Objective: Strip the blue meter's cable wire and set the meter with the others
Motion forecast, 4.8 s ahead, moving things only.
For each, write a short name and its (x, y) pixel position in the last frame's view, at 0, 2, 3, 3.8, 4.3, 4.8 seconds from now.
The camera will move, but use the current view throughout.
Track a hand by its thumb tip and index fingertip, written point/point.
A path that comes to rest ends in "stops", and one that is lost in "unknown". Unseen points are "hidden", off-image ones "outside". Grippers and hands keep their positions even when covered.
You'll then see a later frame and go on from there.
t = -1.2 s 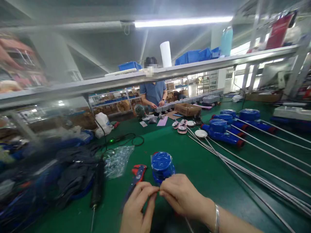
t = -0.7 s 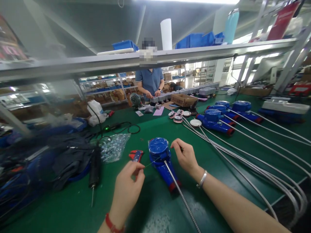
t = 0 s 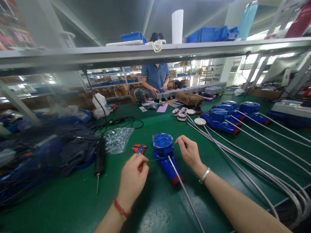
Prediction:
blue water meter with cable: (164, 152) (183, 157) (187, 160) stops
red and blue wire stripper: (140, 151) (157, 155) (166, 170) (166, 168) (167, 167) (145, 146)
left hand: (146, 163)/(149, 164) (153, 162)/(150, 147) (160, 194)/(163, 169) (160, 191)/(165, 168) (159, 190)/(164, 168) (143, 149)/(139, 141)
right hand: (178, 139)/(177, 145) (194, 185)/(180, 145) (190, 187)/(181, 150) stops

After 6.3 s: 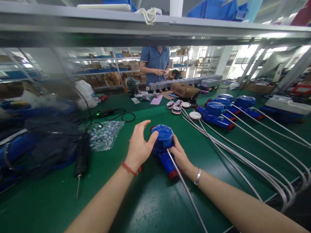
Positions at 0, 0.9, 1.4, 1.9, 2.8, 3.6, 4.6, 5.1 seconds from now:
left hand: (156, 131)/(151, 122) (116, 159)/(113, 159) (111, 161)/(110, 163) (116, 150)/(117, 151) (150, 155)/(154, 155) (159, 152)/(161, 153) (156, 157)/(159, 156) (156, 158)/(158, 154)
right hand: (170, 148)/(168, 131) (174, 141)/(174, 129) (175, 140)/(177, 127) (176, 140)/(178, 128) (176, 141)/(177, 129) (178, 142)/(173, 136) (177, 144)/(175, 147) (182, 140)/(179, 140)

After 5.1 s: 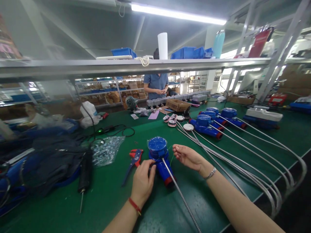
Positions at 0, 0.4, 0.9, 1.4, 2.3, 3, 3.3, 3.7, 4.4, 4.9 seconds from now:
small light-blue seal: hidden hidden hidden hidden hidden (143, 164) (148, 166) (155, 169) (153, 161) (153, 159)
thin green wire: (172, 159) (169, 152) (167, 154) hidden hidden (153, 178) (157, 182) (157, 173) (158, 161) (158, 161)
left hand: (154, 166)/(156, 162) (154, 166)/(155, 163) (154, 166)/(155, 163) (153, 166)/(155, 164) (157, 170)/(159, 170) (151, 163)/(149, 163) (151, 163)/(152, 159) (155, 168)/(157, 164) (156, 162)/(152, 159) (154, 160)/(153, 158)
right hand: (174, 148)/(173, 149) (172, 147)/(173, 146) (171, 148)/(172, 147) (169, 151)/(171, 150) (166, 163)/(165, 161) (160, 173)/(159, 175) (163, 175)/(160, 177) (166, 165)/(164, 165) (166, 163)/(162, 162) (165, 164)/(161, 164)

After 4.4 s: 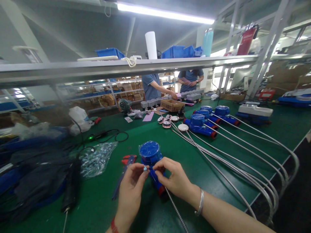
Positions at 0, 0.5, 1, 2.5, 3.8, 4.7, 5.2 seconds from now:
small light-blue seal: (145, 169) (144, 167) (144, 166) (152, 175) stops
left hand: (147, 171)/(143, 167) (145, 169)/(144, 167) (145, 168)/(143, 166) (153, 177)/(153, 179) (154, 178)/(154, 183) (151, 178)/(155, 173) (155, 180)/(157, 177)
right hand: (158, 171)/(154, 170) (156, 173)/(153, 173) (158, 172)/(154, 172) (154, 172)/(154, 173) (155, 171)/(157, 176) (155, 173)/(153, 172) (157, 173)/(157, 175)

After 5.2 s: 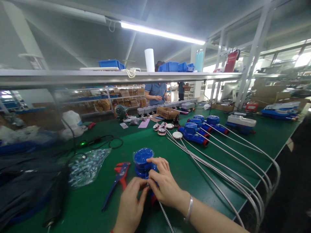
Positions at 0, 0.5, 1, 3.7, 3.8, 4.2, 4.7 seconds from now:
left hand: (148, 187)/(151, 185) (145, 183)/(149, 180) (146, 183)/(148, 184) (145, 179)/(147, 175) (144, 178)/(147, 175) (145, 180)/(147, 177) (132, 191)/(141, 186)

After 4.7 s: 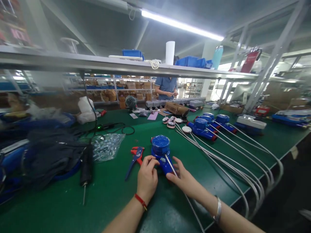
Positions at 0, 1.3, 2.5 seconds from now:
blue water meter with cable: (162, 153) (247, 156) (204, 138)
right hand: (166, 173)/(173, 157) (264, 171)/(265, 176) (207, 145)/(212, 137)

